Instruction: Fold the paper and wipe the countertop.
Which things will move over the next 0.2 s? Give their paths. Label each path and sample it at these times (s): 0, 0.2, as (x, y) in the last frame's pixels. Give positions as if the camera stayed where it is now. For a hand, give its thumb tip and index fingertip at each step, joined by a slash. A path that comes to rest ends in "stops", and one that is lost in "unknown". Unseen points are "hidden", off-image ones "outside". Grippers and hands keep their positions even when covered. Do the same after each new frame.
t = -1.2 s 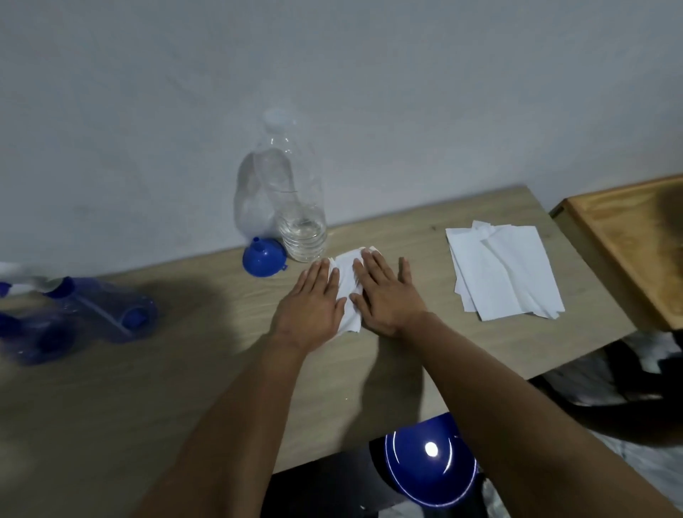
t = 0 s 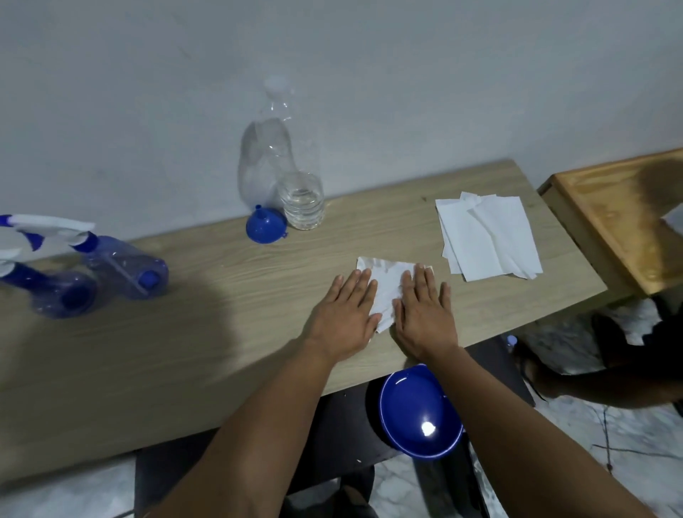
folded white paper towel: (388, 293) (375, 310)
left hand: (378, 312)/(371, 279) (362, 333)/(355, 297)
right hand: (399, 299)/(409, 271) (384, 315)/(398, 287)

